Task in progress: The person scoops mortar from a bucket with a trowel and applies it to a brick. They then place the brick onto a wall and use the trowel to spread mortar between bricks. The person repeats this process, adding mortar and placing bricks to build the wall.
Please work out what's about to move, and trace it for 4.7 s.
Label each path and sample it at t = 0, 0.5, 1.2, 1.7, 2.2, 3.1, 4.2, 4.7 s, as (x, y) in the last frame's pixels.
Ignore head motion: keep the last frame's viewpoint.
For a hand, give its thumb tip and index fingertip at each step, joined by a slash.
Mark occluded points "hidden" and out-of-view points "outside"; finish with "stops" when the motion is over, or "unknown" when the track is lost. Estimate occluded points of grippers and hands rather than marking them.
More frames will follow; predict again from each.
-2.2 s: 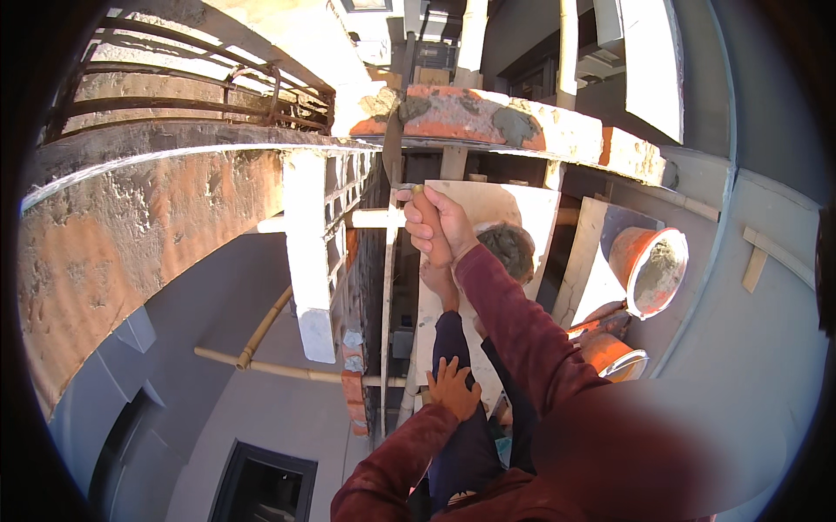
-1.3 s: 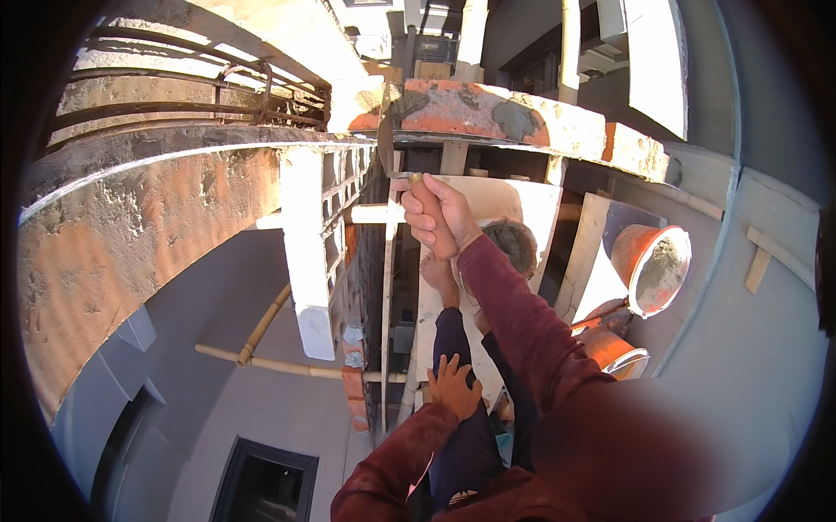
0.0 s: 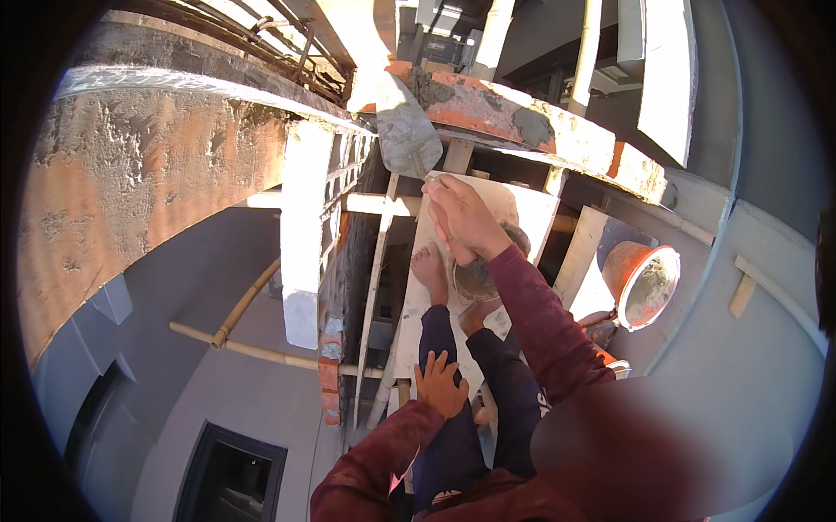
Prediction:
steel trowel with wooden handle: (413, 146) (463, 141) (448, 78) (476, 140) (554, 214) (483, 386) (470, 409) (482, 387)
small plastic cup: hidden hidden hidden hidden hidden (606, 378) (593, 373) (565, 375)
left hand: (464, 384)/(455, 365) (467, 382)/(458, 364) (484, 380)/(472, 363) (491, 377)/(477, 360) (467, 379)/(456, 358) (559, 392)/(552, 381) (586, 379)/(585, 377) (539, 389)/(555, 384)
right hand: (430, 179)/(423, 192) (474, 176)/(460, 188) (524, 110)/(520, 89) (534, 192)/(533, 168) (564, 271)/(571, 262) (467, 408)/(468, 404) (462, 421)/(458, 419) (463, 420)/(459, 415)

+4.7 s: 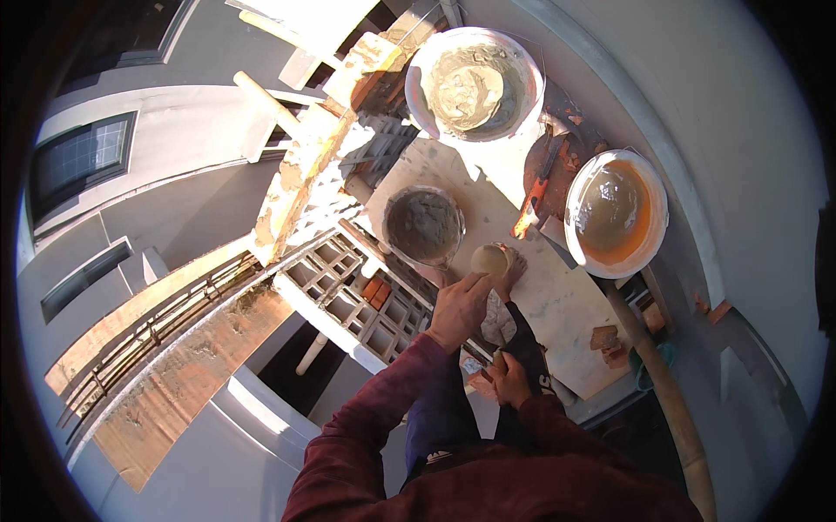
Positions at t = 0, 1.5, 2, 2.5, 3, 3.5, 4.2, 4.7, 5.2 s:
steel trowel with wooden handle: (496, 324) (478, 325) (461, 283) (444, 243) (431, 213) (407, 206) (422, 214) (418, 217) (417, 201)
dark cement-stained mixing bucket: (423, 224) (423, 224) (423, 224) (426, 225) (433, 213) (403, 206) (413, 210) stops
small plastic cup: (490, 262) (457, 258) (617, 227) (611, 217) hidden hidden hidden hidden hidden
left hand: (483, 298)/(493, 280) (452, 273)/(455, 266) (607, 252)/(614, 244) (389, 209)/(389, 205) (377, 210)/(383, 213) (358, 213)/(355, 209) (363, 215)/(369, 216) stops
right hand: (492, 368)/(495, 363) (474, 376)/(481, 361) (478, 343)/(482, 327) (441, 258)/(449, 255) (454, 247)/(454, 230) (430, 225)/(430, 213) (450, 221)/(447, 216) (447, 238)/(445, 232) (448, 209)/(449, 206)

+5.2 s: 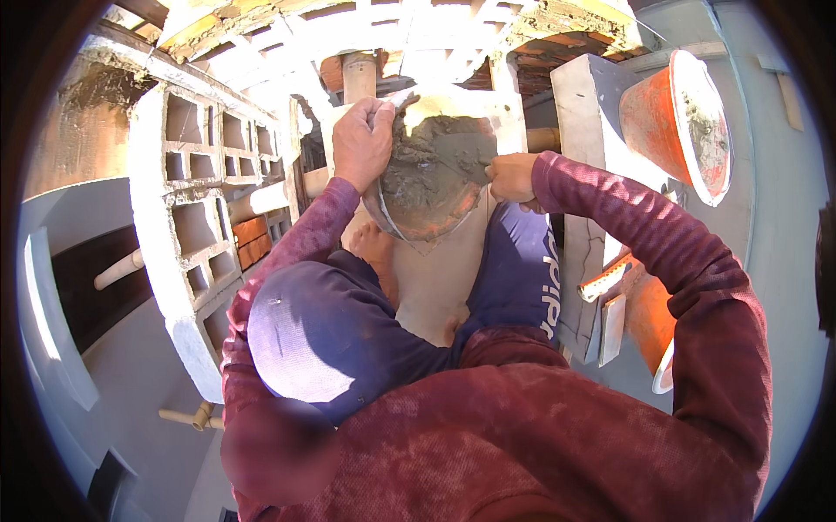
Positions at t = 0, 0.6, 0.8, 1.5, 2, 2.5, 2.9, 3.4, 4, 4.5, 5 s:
steel trowel with wooden handle: (464, 157) (444, 198) (441, 199) (445, 151) (440, 137) (437, 163) (410, 193) (410, 162) (450, 160) (455, 151) (458, 149)
dark cement-stained mixing bucket: (431, 166) (419, 165) (419, 164) (419, 156) (414, 157) (412, 160) (412, 159) (419, 153) (420, 140) (423, 146) (434, 163)
left hand: (388, 106)/(384, 116) (374, 103)/(373, 113) (377, 100)/(375, 110) (374, 95)/(373, 106) (364, 99)/(359, 113) (352, 106)/(355, 114) (353, 105)/(356, 114) (366, 101)/(364, 116) (387, 94)/(378, 92) (382, 93)/(384, 92) (403, 104)/(397, 104)
right hand: (502, 201)/(504, 198) (472, 241)/(478, 229) (467, 241)/(475, 233) (485, 199)/(488, 192) (491, 178)/(480, 162) (486, 199)/(486, 187) (446, 229)/(454, 215) (456, 184)/(442, 195) (476, 203)/(476, 191) (489, 177)/(486, 164) (490, 178)/(487, 169)

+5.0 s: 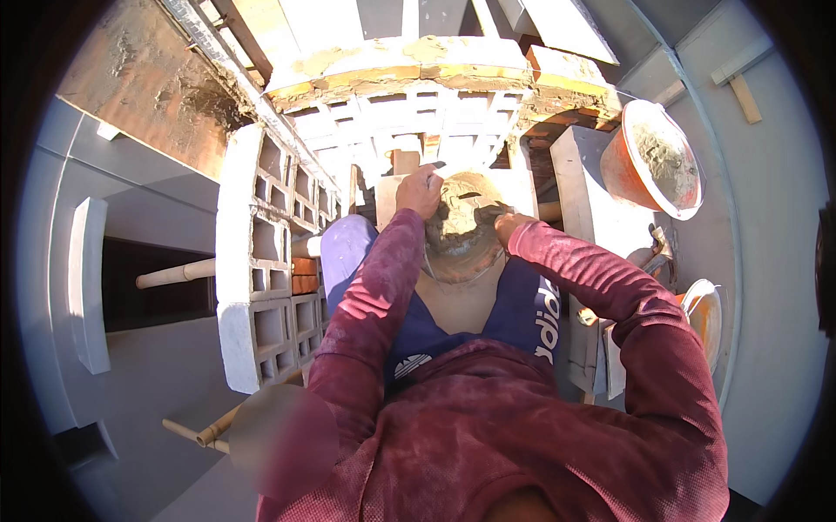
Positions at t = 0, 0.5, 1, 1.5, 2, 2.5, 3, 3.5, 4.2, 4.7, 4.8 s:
steel trowel with wooden handle: (481, 215) (461, 247) (441, 232) (467, 240) (475, 196) (480, 191) (455, 249) (447, 230) (489, 225) (502, 218) (505, 216)
dark cement-stained mixing bucket: (461, 224) (457, 218) (457, 217) (457, 219) (457, 221) (460, 223) (452, 227) (457, 214) (479, 208) stops
left hand: (437, 173)/(434, 175) (424, 175)/(422, 180) (420, 171)/(418, 178) (425, 176)/(425, 179) (433, 191)/(432, 170) (426, 177)/(428, 161) (427, 178)/(425, 184) (411, 177)/(416, 183) (517, 165)/(503, 156) (639, 153)/(617, 146) (628, 160)/(615, 145)
right hand: (505, 238)/(504, 231) (479, 269)/(484, 274) (472, 238)/(458, 247) (480, 248)/(494, 266) (501, 220)/(498, 213) (505, 219)/(508, 219) (478, 277)/(482, 277) (471, 231)/(467, 245) (483, 259)/(485, 253) (471, 276)/(472, 272) (474, 275)/(476, 268)

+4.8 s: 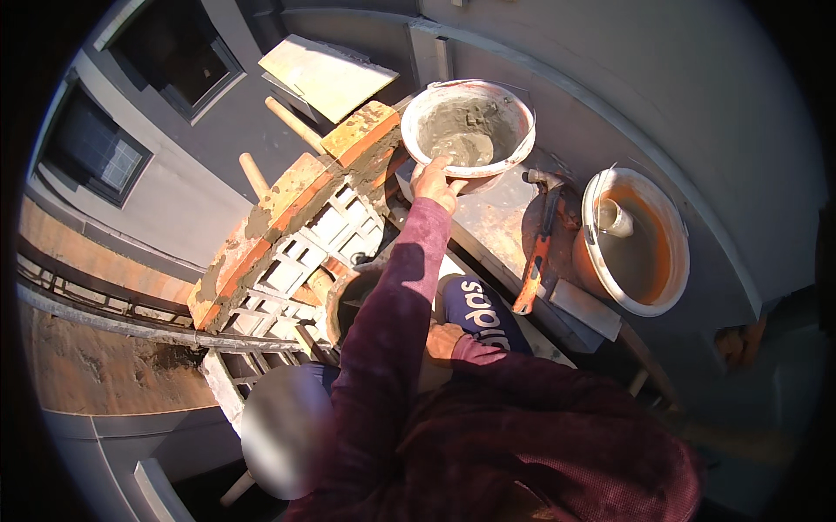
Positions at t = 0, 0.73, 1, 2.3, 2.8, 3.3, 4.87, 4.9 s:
steel trowel with wooden handle: (402, 289) (396, 273) (328, 310) (331, 365) (316, 361) (387, 313) (390, 300) (389, 293)
dark cement-stained mixing bucket: (353, 303) (353, 303) (353, 303) (353, 303) (353, 303) (353, 303) (387, 311) (389, 310)
orange bucket of mortar: (468, 132) (274, 314) (299, 334) (310, 354) (291, 338) (239, 349) (504, 166) (504, 166)
left hand: (447, 157)/(433, 152) (264, 358)/(256, 356) (284, 373)/(276, 365) (297, 401)/(286, 396) (294, 388)/(281, 388) (246, 404)/(242, 401) (337, 315)/(346, 321) (337, 315)/(345, 319)
right hand: (425, 342)/(425, 335) (438, 321)/(445, 315) (381, 333)/(376, 323) (359, 379)/(367, 378) (347, 371)/(344, 374) (414, 332)/(417, 332) (430, 313)/(429, 300) (429, 308)/(429, 294)

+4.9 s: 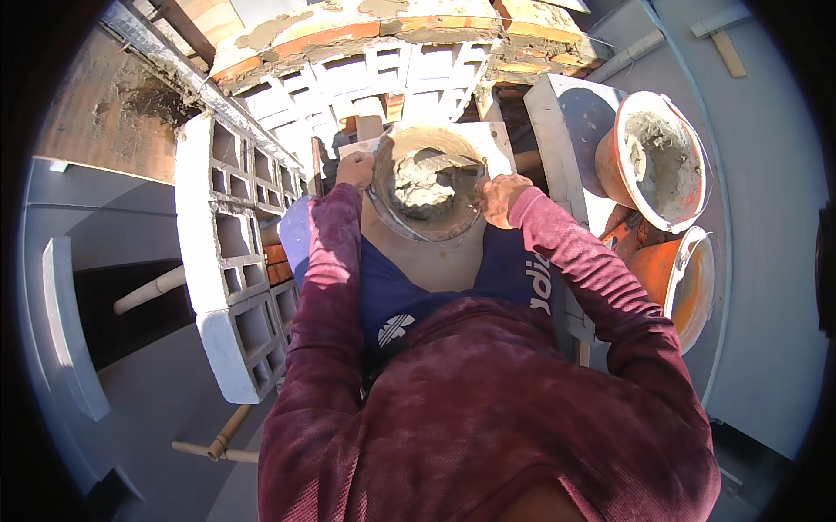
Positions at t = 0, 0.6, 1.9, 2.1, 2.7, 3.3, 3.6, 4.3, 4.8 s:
steel trowel with wooden handle: (455, 166) (440, 192) (433, 215) (410, 187) (445, 201) (451, 202) (448, 143) (418, 194) (448, 186)
dark cement-stained mixing bucket: (428, 181) (430, 187) (438, 191) (429, 184) (441, 185) (444, 184) (447, 186) (436, 184) (444, 184)
left hand: (369, 152)/(371, 161) (384, 142)/(388, 148) (394, 141)/(397, 144) (385, 140)/(388, 143) (396, 138)/(400, 140) (394, 148)/(401, 133) (401, 142)/(412, 128) (391, 139)/(394, 145) (400, 142)/(402, 143)
right hand: (487, 207)/(489, 194) (487, 228)/(481, 220) (454, 235)/(456, 240) (443, 206)/(434, 214) (457, 210)/(464, 225) (469, 218)/(487, 226) (483, 164)/(475, 146) (448, 213)/(439, 220) (481, 205)/(476, 217)

